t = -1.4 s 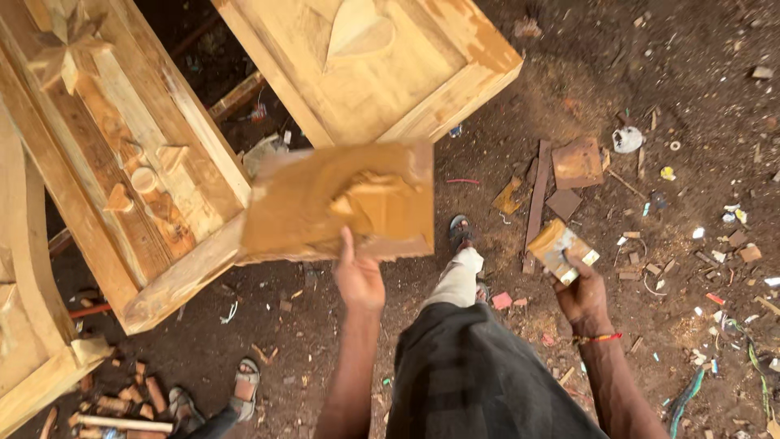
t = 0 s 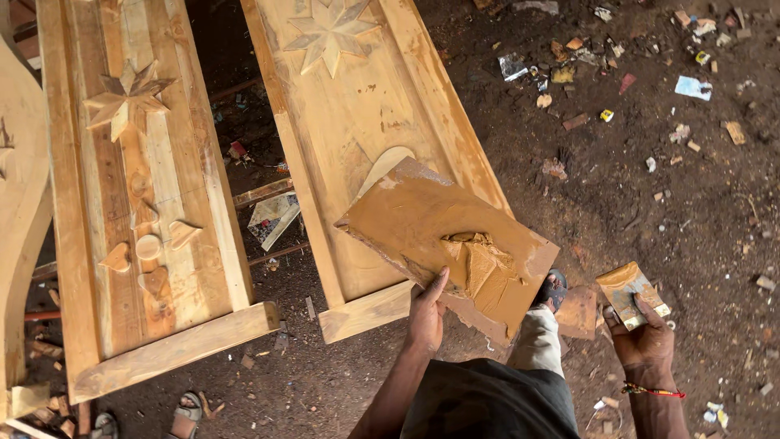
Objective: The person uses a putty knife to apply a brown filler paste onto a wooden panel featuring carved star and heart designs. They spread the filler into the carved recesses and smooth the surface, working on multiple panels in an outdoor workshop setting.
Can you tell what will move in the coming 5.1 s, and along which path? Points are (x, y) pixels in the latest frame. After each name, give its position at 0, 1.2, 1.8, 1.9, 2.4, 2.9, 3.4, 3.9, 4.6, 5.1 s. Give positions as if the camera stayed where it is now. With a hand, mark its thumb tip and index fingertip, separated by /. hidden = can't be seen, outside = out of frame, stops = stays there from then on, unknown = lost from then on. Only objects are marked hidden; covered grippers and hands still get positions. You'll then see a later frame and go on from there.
flat board with brown filler paste: (448, 246) (510, 15) outside outside outside outside outside outside (439, 19) outside
metal putty knife: (633, 296) outside outside outside outside outside outside outside outside outside
left hand: (442, 275)/(444, 263) (517, 25)/(519, 35) outside outside outside outside outside outside (455, 16)/(447, 18) outside
right hand: (641, 299)/(638, 285) outside outside outside outside outside outside outside outside outside

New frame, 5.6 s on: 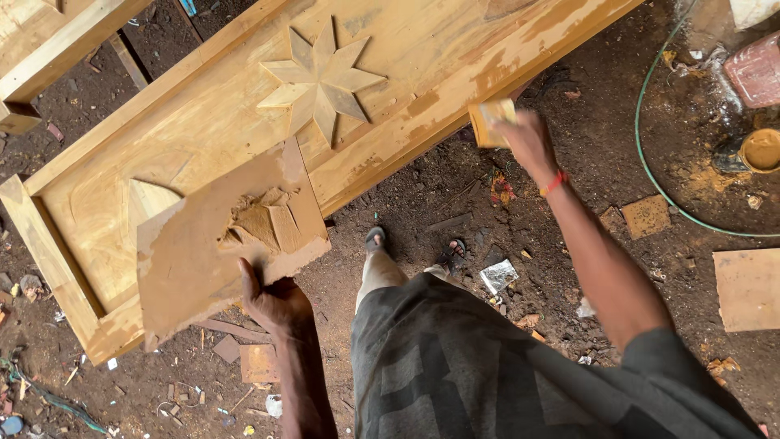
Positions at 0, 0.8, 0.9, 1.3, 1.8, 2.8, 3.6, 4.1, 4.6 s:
flat board with brown filler paste: (232, 240) (154, 252) (144, 256) (124, 290) (96, 270) (35, 305) (51, 288) (75, 266) (206, 175)
metal putty knife: (494, 123) (320, 207) (365, 171) (269, 234) (433, 191) (204, 308) (207, 313) (368, 290) (473, 249)
left hand: (238, 267)/(250, 260) (157, 282)/(170, 275) (148, 286)/(163, 277) (128, 309)/(141, 297) (94, 302)/(110, 294) (20, 342)/(47, 328) (53, 313)/(74, 301) (78, 290)/(96, 281) (201, 205)/(224, 203)
right hand: (497, 125)/(505, 138) (332, 210)/(330, 202) (363, 177)/(364, 171) (274, 238)/(263, 229) (427, 195)/(430, 191) (246, 295)/(237, 287) (215, 311)/(210, 302) (361, 290)/(365, 283) (465, 255)/(472, 247)

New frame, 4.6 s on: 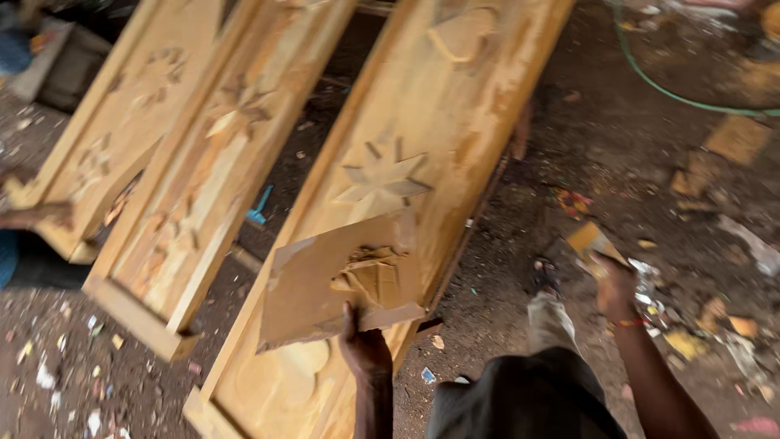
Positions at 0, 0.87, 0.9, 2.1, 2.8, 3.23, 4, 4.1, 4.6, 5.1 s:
flat board with brown filler paste: (342, 279) (383, 166) (382, 165) (396, 145) (480, 124) (495, 130) (506, 128) (507, 126) (510, 124) (510, 118)
metal putty knife: (597, 248) (558, 147) (554, 136) (596, 55) (604, 39) (575, 29) (578, 25) (602, 28) (591, 29) (619, 3)
left hand: (347, 306)/(363, 297) (373, 187)/(384, 180) (373, 186)/(385, 180) (397, 166)/(406, 159) (500, 141)/(504, 135) (522, 145)/(523, 138) (536, 142)/(532, 136) (537, 139)/(534, 133) (539, 136)/(537, 131) (538, 130)/(538, 125)
right hand: (594, 257)/(595, 248) (561, 149)/(559, 156) (557, 139)/(555, 145) (605, 48)/(597, 51) (618, 39)/(593, 41) (597, 30)/(572, 39) (608, 28)/(577, 26) (608, 22)/(577, 23) (607, 21)/(580, 32) outside/(613, 4)

